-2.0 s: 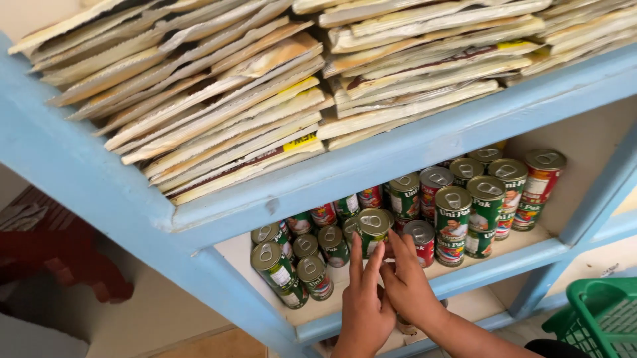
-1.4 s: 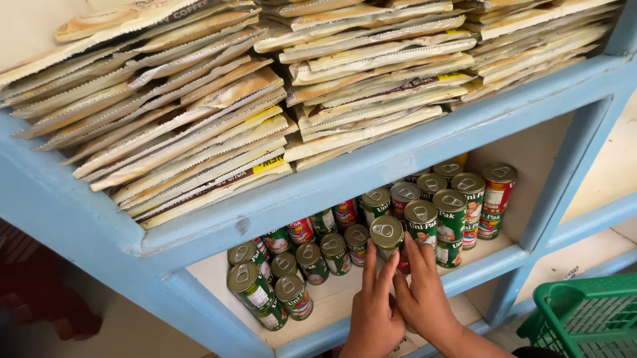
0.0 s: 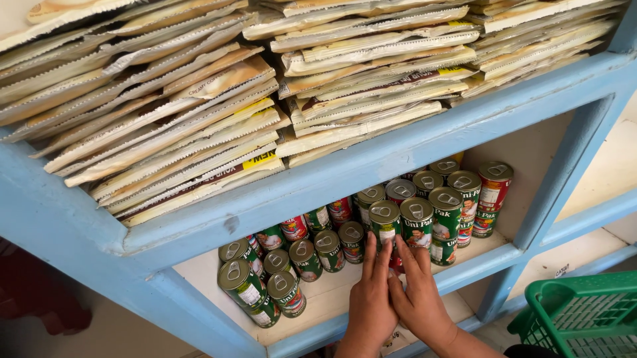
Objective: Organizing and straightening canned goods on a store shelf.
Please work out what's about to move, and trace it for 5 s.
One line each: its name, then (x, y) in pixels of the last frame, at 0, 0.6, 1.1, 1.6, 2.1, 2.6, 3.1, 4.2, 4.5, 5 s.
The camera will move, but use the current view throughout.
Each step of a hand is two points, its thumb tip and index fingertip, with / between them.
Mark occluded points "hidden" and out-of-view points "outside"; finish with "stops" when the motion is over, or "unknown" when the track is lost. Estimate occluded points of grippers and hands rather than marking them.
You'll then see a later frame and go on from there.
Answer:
green Uni-Pak can: (286, 293) (286, 293) (286, 293) (286, 293) (284, 296) (282, 299) (288, 292) (338, 283) (357, 275) (361, 268)
left hand: (391, 279)/(387, 239) (389, 287)/(385, 245) (380, 293)/(383, 253) (358, 282)/(349, 248) (296, 300)/(284, 273) (292, 332)/(279, 299) (309, 330)/(298, 295) (352, 334)/(343, 287) (372, 332)/(368, 286) (381, 334)/(377, 292)
right hand: (392, 276)/(400, 236) (394, 283)/(390, 254) (387, 280)/(383, 267) (374, 291)/(367, 274) (325, 310)/(319, 294) (297, 313)/(295, 284) (302, 305)/(305, 291) (345, 299)/(348, 278) (371, 293)/(374, 267) (371, 283)/(377, 269)

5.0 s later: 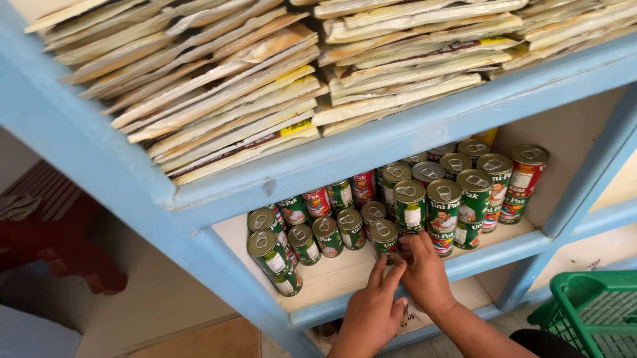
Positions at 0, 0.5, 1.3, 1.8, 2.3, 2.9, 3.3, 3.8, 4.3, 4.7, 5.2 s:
green Uni-Pak can: (268, 253) (268, 253) (268, 253) (268, 253) (268, 253) (268, 253) (270, 251) (268, 252) (327, 237) (358, 224) (375, 207)
left hand: (403, 303)/(401, 263) (325, 278)/(308, 248) (323, 291)/(286, 259) (328, 286)/(297, 253) (338, 290)/(316, 252) (336, 295)/(321, 255) (326, 292)/(284, 261) (327, 289)/(290, 254) (367, 305)/(346, 253) (398, 297)/(379, 240) (385, 268)/(371, 219)
right hand: (395, 256)/(401, 243) (318, 265)/(310, 249) (287, 264)/(278, 239) (290, 266)/(282, 241) (297, 261)/(284, 242) (293, 270)/(287, 249) (289, 263)/(282, 244) (287, 271)/(277, 246) (342, 257)/(342, 232) (372, 239)/(374, 212) (394, 241)/(390, 210)

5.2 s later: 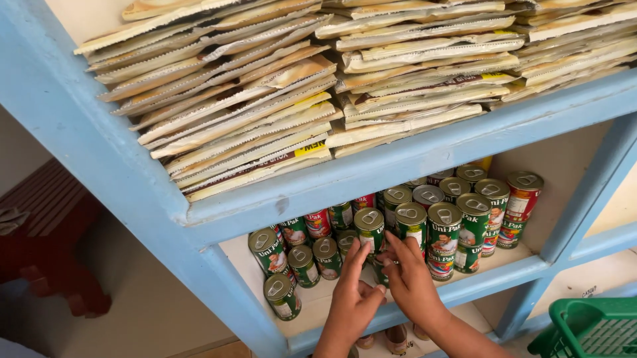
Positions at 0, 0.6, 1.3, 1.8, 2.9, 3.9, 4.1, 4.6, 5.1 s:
green Uni-Pak can: (370, 230) (375, 216) (371, 209) stops
green Uni-Pak can: (269, 251) (269, 251) (269, 251) (269, 251) (274, 247) (379, 255) (381, 244) (386, 234) (381, 232)
left hand: (381, 291)/(367, 241) (386, 273)/(375, 232) (388, 275)/(376, 234) (342, 299)/(325, 266) (319, 299)/(314, 279) (383, 286)/(361, 245) (388, 282)/(366, 240) (393, 281)/(373, 241) (371, 280)/(353, 241)
right hand: (389, 264)/(385, 233) (391, 270)/(385, 249) (392, 275)/(389, 257) (331, 291)/(321, 275) (275, 264)/(278, 239) (383, 268)/(394, 234) (386, 265)/(400, 230) (392, 264)/(404, 233) (390, 276)/(398, 253)

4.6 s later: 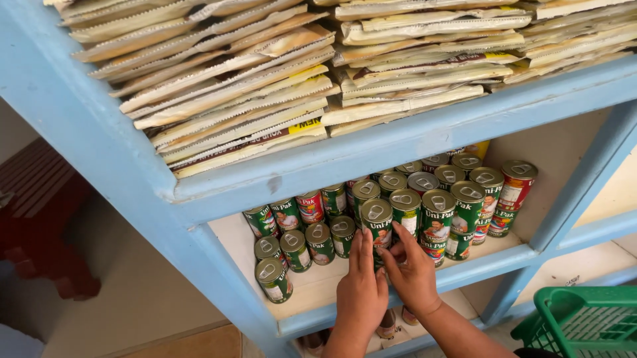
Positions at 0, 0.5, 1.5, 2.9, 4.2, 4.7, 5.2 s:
green Uni-Pak can: (274, 280) (274, 280) (275, 268) (345, 259) (352, 251) stops
green Uni-Pak can: (296, 251) (296, 251) (296, 251) (296, 251) (292, 247) (295, 250) (324, 261)
left hand: (382, 271)/(364, 230) (360, 268)/(343, 229) (328, 275)/(328, 251) (347, 275)/(336, 241) (302, 265)/(293, 248) (298, 264)/(294, 255) (325, 273)/(322, 267)
right hand: (382, 253)/(395, 223) (379, 266)/(389, 242) (295, 280)/(292, 256) (355, 309)/(352, 285) (348, 312)/(345, 287) (347, 311)/(345, 286) (340, 307)/(338, 289)

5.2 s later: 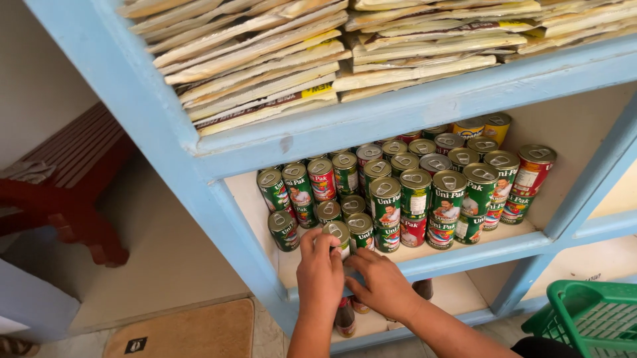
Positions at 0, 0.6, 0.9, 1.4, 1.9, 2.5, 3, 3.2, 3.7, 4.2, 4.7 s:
green Uni-Pak can: (336, 240) (352, 203) (354, 191) (359, 189) (352, 188) stops
green Uni-Pak can: (285, 231) (285, 231) (285, 231) (285, 231) (285, 231) (279, 227) (280, 229) (280, 229) (285, 227) (298, 228) (306, 225)
left hand: (337, 249)/(333, 243) (353, 216)/(352, 208) (354, 201)/(352, 192) (355, 195)/(357, 179) (304, 217)/(302, 198) (303, 242)/(296, 211) (296, 239)/(292, 218) (295, 238)/(291, 217) (298, 239)/(296, 217) (308, 239)/(294, 211) (316, 236)/(293, 206)
right hand: (349, 282)/(348, 266) (354, 251)/(354, 220) (366, 246)/(363, 233) (363, 250)/(363, 237) (359, 249)/(359, 239) (353, 252)/(354, 242) (349, 254)/(351, 246) (349, 254)/(350, 246) (348, 253)/(349, 245) (348, 254)/(350, 246) (353, 251)/(353, 249)

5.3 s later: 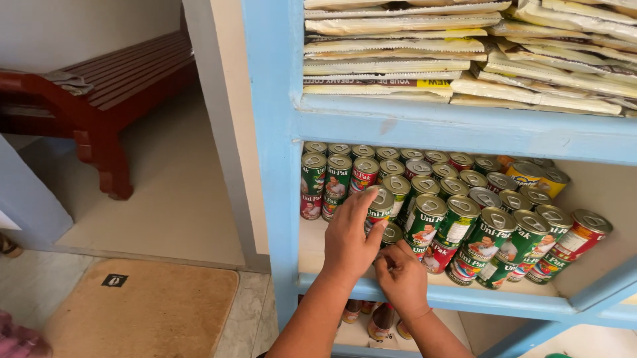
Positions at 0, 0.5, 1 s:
green Uni-Pak can: (377, 209) (397, 215) (396, 218)
left hand: (383, 222)/(374, 189) (398, 232)/(395, 194) (376, 222)/(361, 187)

